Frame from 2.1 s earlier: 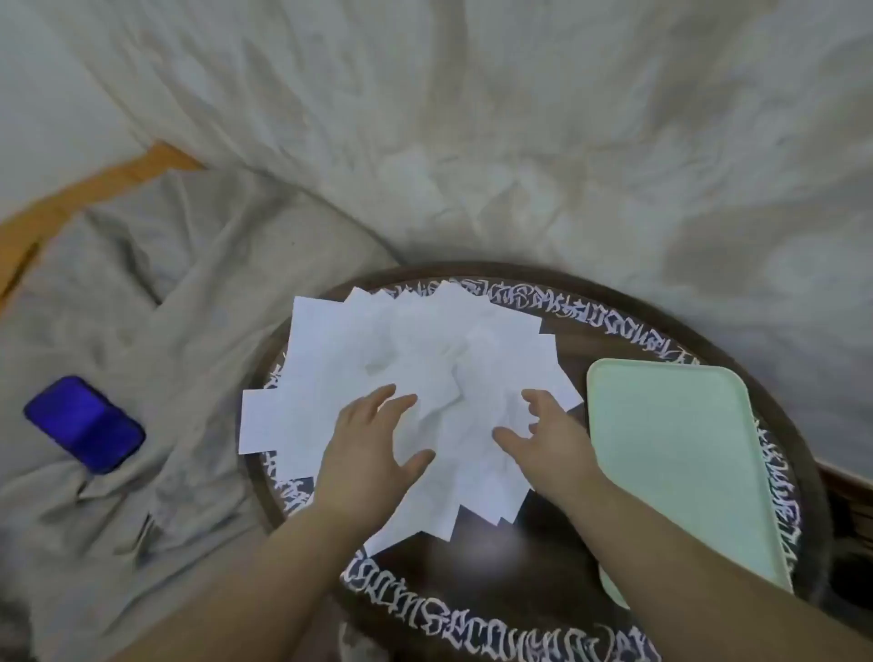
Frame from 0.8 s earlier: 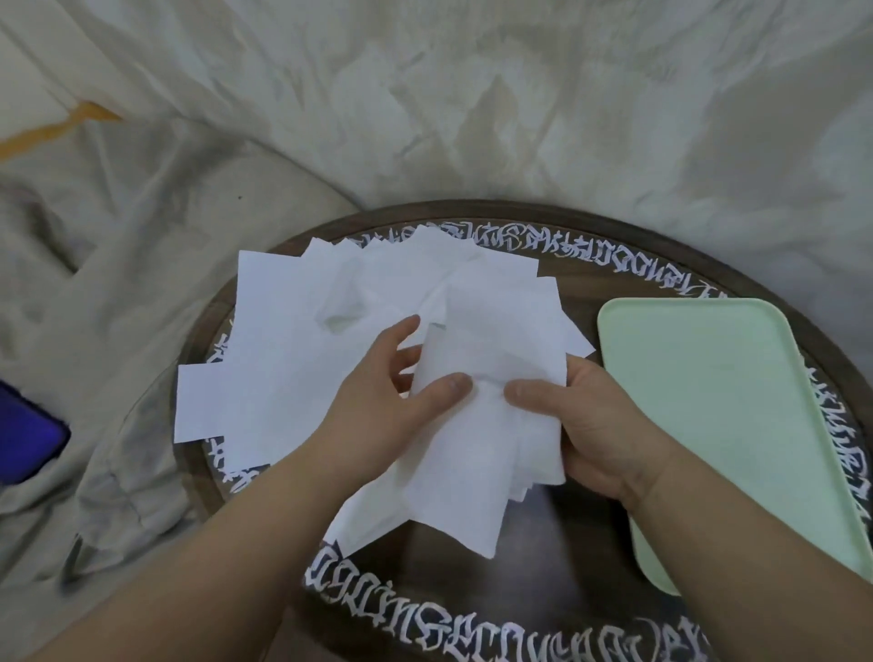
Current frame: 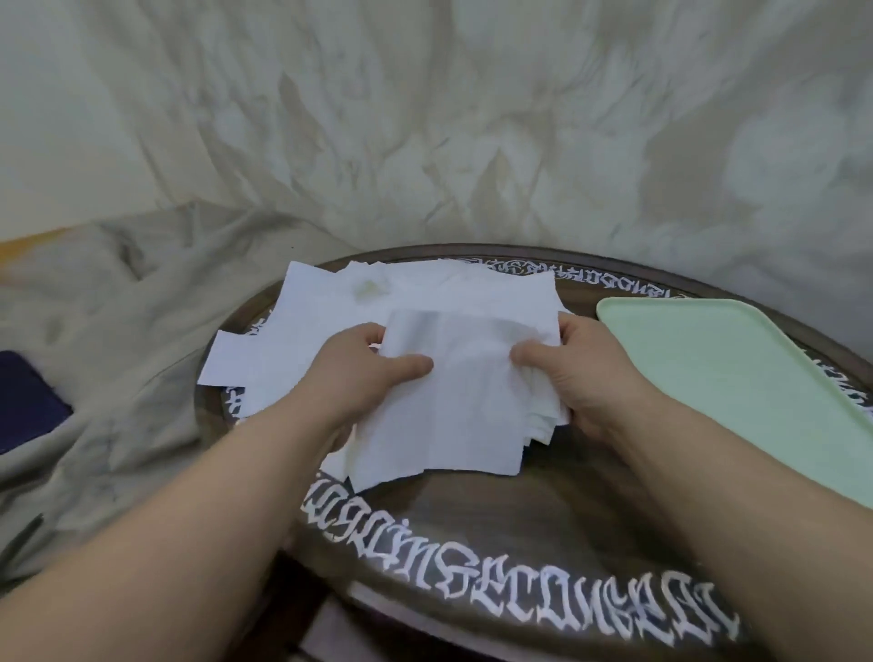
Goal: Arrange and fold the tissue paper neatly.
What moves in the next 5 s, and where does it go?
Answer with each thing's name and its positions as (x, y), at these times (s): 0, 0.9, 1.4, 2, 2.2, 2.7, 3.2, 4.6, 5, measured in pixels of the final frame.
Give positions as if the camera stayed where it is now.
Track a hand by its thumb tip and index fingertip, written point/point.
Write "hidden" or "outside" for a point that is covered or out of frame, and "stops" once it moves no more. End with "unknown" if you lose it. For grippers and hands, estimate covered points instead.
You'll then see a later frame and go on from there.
small stack of white tissues: (464, 389) (564, 516) (600, 404) (516, 457) (510, 483) (500, 491) (503, 481) (481, 485) (497, 488)
single white tissue: (409, 410) outside (535, 592) (529, 625) outside stops
left hand: (433, 364)/(418, 347) (470, 457)/(444, 461) (426, 501)/(422, 483) (426, 456)/(432, 504) (464, 507)/(441, 459) (429, 469)/(422, 405) (418, 463)/(418, 410) (421, 497)/(420, 417) (399, 484)/(411, 407)
right hand: (514, 357)/(506, 343) (515, 449)/(510, 455) (619, 400)/(609, 380) (537, 510)/(534, 502) (544, 540)/(532, 519) (573, 480)/(569, 495) (577, 439)/(582, 453) (508, 564)/(518, 509) (557, 497)/(585, 457)

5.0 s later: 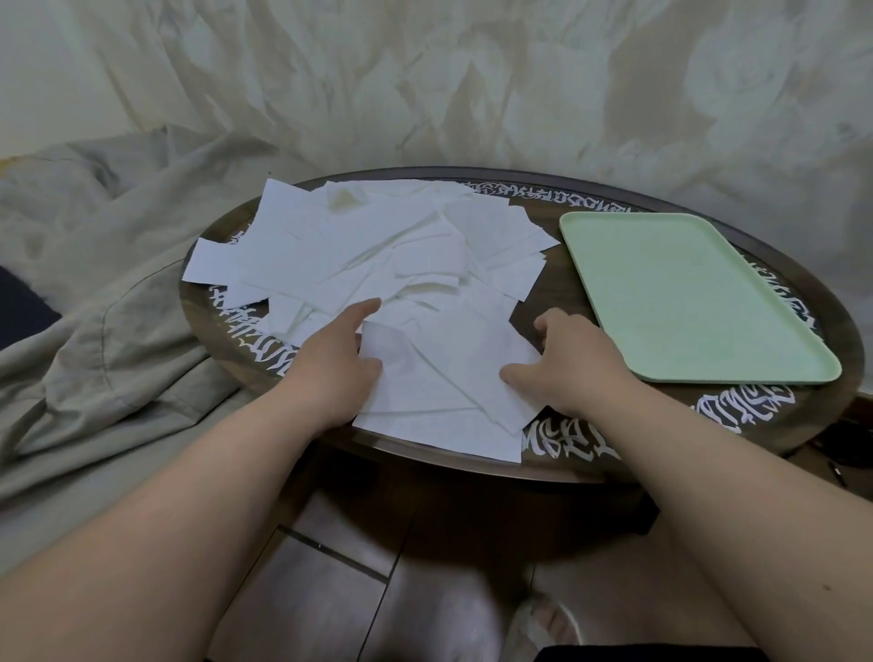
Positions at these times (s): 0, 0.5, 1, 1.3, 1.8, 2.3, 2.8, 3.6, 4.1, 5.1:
small stack of white tissues: (457, 362) (472, 296) (451, 349) (465, 357) (460, 342) (420, 344) (422, 338) (444, 358) (446, 359) (439, 359)
left hand: (369, 356)/(380, 292) (396, 337)/(374, 278) (374, 301)/(380, 341) (393, 346)/(405, 337) (395, 340)/(396, 354) (383, 339)/(401, 341) (387, 341)/(419, 342) (400, 367)/(409, 366) (394, 374)/(397, 339) (377, 393)/(380, 378)
right hand: (508, 364)/(536, 336) (514, 309)/(518, 322) (496, 330)/(500, 331) (518, 327)/(507, 335) (505, 330)/(501, 326) (441, 373)/(448, 371) (439, 364)/(436, 366) (493, 371)/(492, 350) (500, 378)/(498, 376) (503, 366)/(493, 371)

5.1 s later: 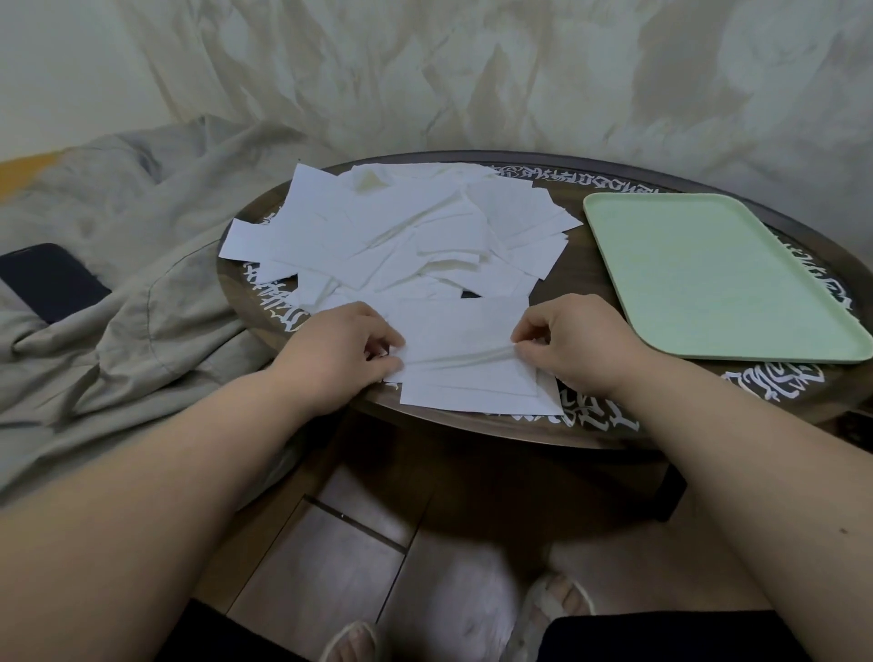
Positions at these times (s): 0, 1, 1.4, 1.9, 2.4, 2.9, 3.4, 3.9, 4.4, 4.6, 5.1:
left hand: (399, 362)/(401, 349) (406, 368)/(408, 349) (398, 355)/(404, 353) (388, 363)/(395, 365) (398, 377)/(394, 377) (399, 373)/(397, 371) (402, 366)/(398, 370) (399, 357)/(406, 330) (391, 355)/(410, 323) (392, 355)/(413, 330) (390, 354)/(410, 346)
right hand: (521, 339)/(511, 344) (518, 347)/(510, 347) (520, 339)/(512, 335) (519, 344)/(505, 346) (518, 348)/(506, 353) (504, 351)/(502, 356) (517, 341)/(516, 334) (510, 295)/(521, 345) (515, 333)/(518, 343) (519, 338)/(525, 349) (505, 358)/(507, 354)

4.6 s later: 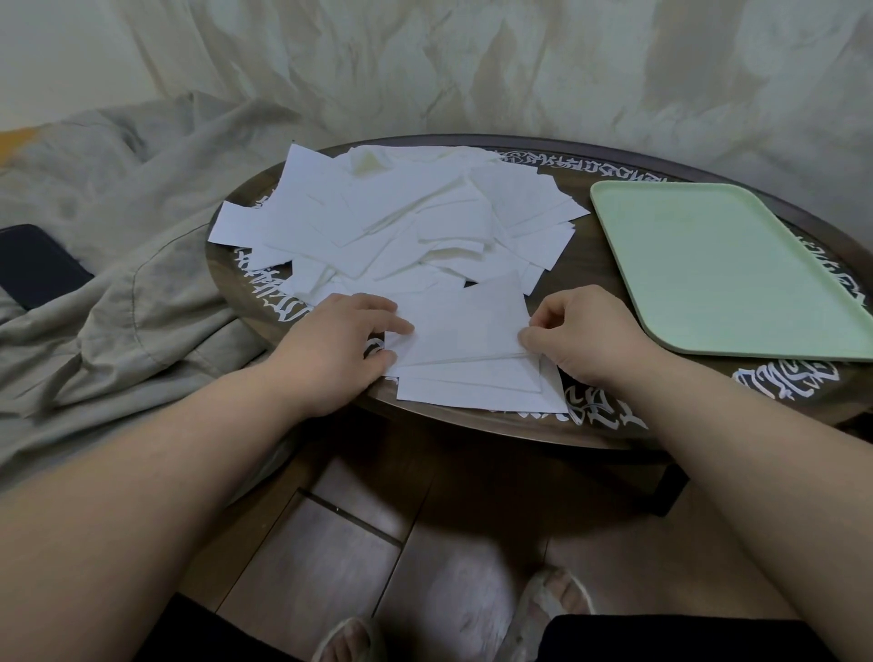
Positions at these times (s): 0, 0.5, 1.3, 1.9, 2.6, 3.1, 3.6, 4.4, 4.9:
small stack of white tissues: (461, 325) (457, 328) (458, 318) (461, 324) (465, 311) (461, 343) (460, 344) (461, 335) (463, 335)
left hand: (391, 347)/(414, 321) (390, 346)/(410, 338) (380, 328)/(397, 329) (392, 318)/(398, 296) (399, 300)/(404, 272) (398, 329)/(396, 306) (392, 336)/(392, 309) (408, 331)/(389, 293) (406, 329)/(396, 305)
right hand: (525, 331)/(531, 343) (510, 352)/(513, 348) (522, 332)/(530, 318) (529, 313)/(539, 326) (526, 326)/(529, 291) (527, 356)/(525, 332) (522, 366)/(530, 355) (523, 342)/(518, 335) (523, 344)/(518, 336)

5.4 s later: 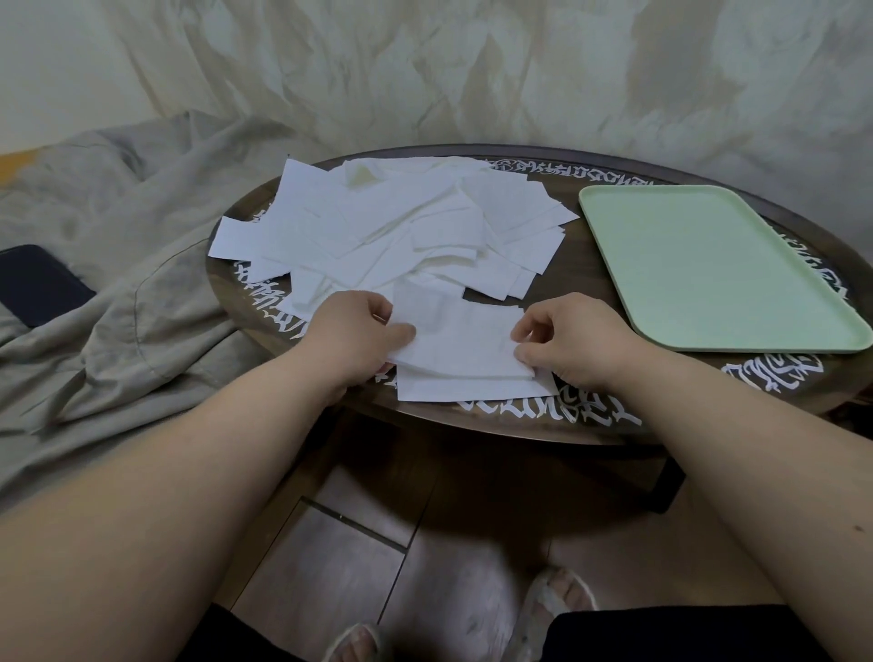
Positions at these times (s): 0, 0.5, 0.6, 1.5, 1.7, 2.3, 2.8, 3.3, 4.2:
small stack of white tissues: (460, 336) (474, 332) (475, 342) (472, 345) (471, 348) stops
left hand: (409, 329)/(394, 337) (414, 329)/(398, 347) (411, 339)/(399, 359) (410, 333)/(410, 314) (410, 337)/(408, 315) (446, 391)/(443, 371) (436, 383)/(434, 385) (430, 383)/(432, 377) (424, 378)/(434, 375)
right hand: (517, 349)/(511, 339) (528, 335)/(521, 300) (532, 347)/(522, 308) (540, 343)/(536, 298) (537, 347)/(533, 302) (509, 378)/(522, 358) (531, 371)/(531, 379) (523, 312)/(528, 338) (521, 334)/(532, 351)

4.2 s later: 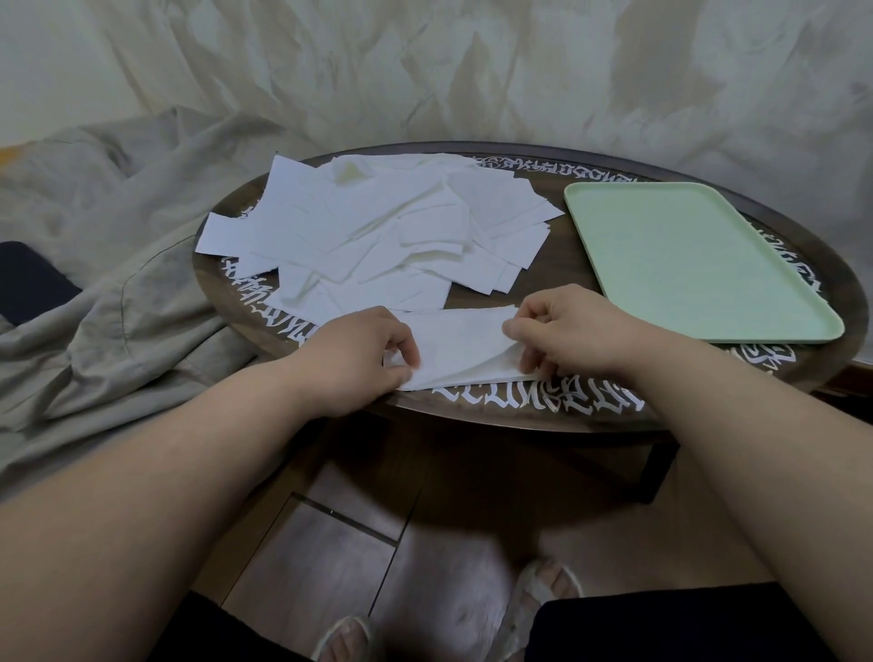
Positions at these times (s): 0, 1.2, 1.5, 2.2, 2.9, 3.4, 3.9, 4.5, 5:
loose bunch of white tissues: hidden hidden hidden (368, 204) (330, 173) (346, 103) (267, 72) (308, 201) (353, 269)
left hand: (411, 370)/(420, 367) (404, 362)/(433, 335) (395, 362)/(422, 332) (336, 251)/(335, 209) (303, 198)/(283, 193) (267, 97)/(294, 152) (298, 109)/(319, 109) (309, 197)/(350, 181) (328, 237)/(368, 229)
right hand: (505, 327)/(516, 343) (494, 355)/(481, 327) (484, 356)/(476, 329) (406, 206)/(389, 173) (386, 152)/(390, 163) (386, 108)/(393, 120) (297, 184)/(276, 144) (342, 174)/(350, 157) (386, 238)/(383, 253)

